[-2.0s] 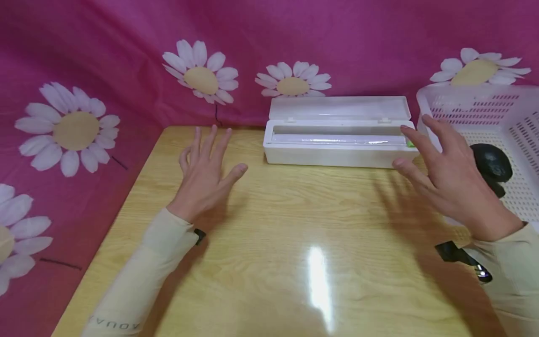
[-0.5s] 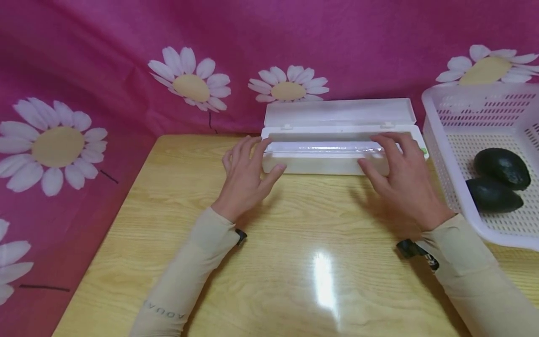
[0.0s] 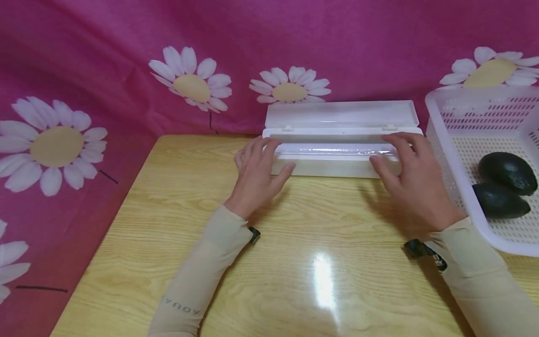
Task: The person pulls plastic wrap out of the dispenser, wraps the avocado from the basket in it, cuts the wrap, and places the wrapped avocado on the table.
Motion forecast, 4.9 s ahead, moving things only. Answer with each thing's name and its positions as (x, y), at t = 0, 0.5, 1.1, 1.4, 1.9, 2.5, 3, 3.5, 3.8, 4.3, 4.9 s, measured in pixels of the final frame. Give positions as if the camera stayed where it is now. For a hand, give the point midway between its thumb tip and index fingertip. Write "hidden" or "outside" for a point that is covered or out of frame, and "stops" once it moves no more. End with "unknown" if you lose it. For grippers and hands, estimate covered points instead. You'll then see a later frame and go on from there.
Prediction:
left hand: (290, 154) (294, 153) (296, 150) (297, 151) (297, 154) (297, 153) (296, 150) (296, 148) (296, 147) stops
right hand: (376, 150) (383, 148) (379, 151) (378, 155) (381, 154) (378, 154) (379, 151) (382, 147) (384, 146) stops

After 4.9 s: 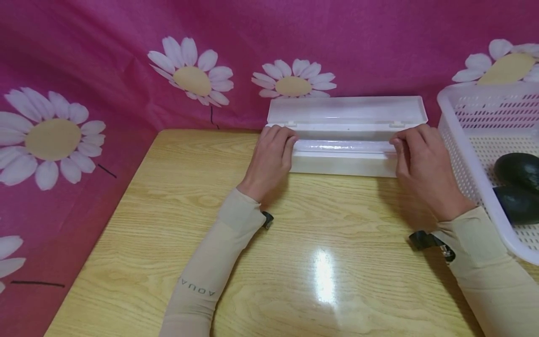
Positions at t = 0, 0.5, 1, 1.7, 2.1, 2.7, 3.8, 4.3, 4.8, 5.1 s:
clear plastic wrap: (344, 147) (344, 147) (344, 147) (343, 147) (343, 148) (345, 149) (350, 151) (352, 152) (356, 153) (357, 154)
left hand: (298, 140) (299, 140) (297, 139) (294, 141) (292, 144) (291, 145) (290, 150) (289, 151) stops
right hand: (394, 141) (396, 141) (396, 141) (398, 142) (400, 143) (406, 146) (418, 146) (427, 145) (438, 145) (444, 146)

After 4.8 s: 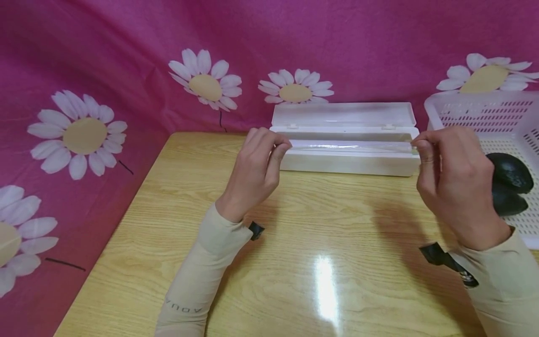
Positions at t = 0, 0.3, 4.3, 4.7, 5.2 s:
clear plastic wrap: (349, 147) (350, 147) (360, 185) (360, 192) (354, 202)
left hand: (291, 147) (290, 147) (278, 201) (278, 213) (279, 228)

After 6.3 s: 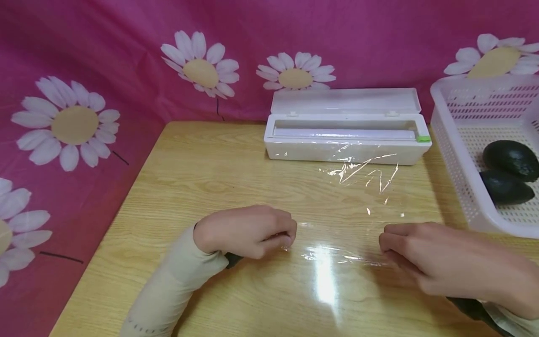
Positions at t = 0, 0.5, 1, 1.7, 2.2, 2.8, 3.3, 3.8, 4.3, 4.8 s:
left hand: (288, 239) (295, 253) (295, 260) (297, 263) (297, 263) (299, 264) (304, 231) (303, 209) (302, 200) (301, 198)
right hand: (387, 259) (376, 268) (375, 276) (387, 282) (399, 281) (402, 285) (404, 293) (392, 278) (389, 267) (402, 248)

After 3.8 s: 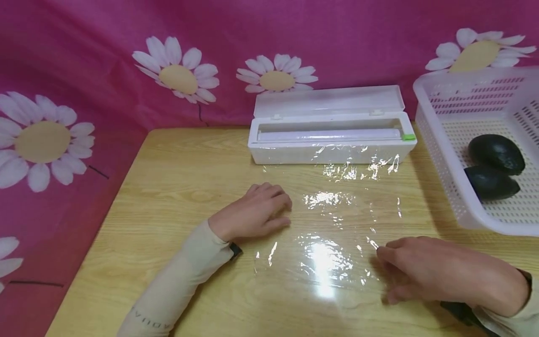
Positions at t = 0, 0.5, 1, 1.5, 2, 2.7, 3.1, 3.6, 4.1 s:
left hand: (291, 214) (290, 205) stops
right hand: (384, 283) (380, 271) (392, 251) (419, 223) unknown

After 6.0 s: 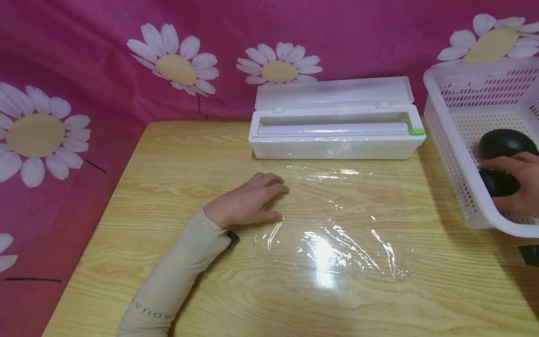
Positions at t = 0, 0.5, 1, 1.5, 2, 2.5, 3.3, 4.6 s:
dark green avocado: hidden hidden (502, 178) (507, 175) (518, 173) (529, 170) (449, 184) (329, 215)

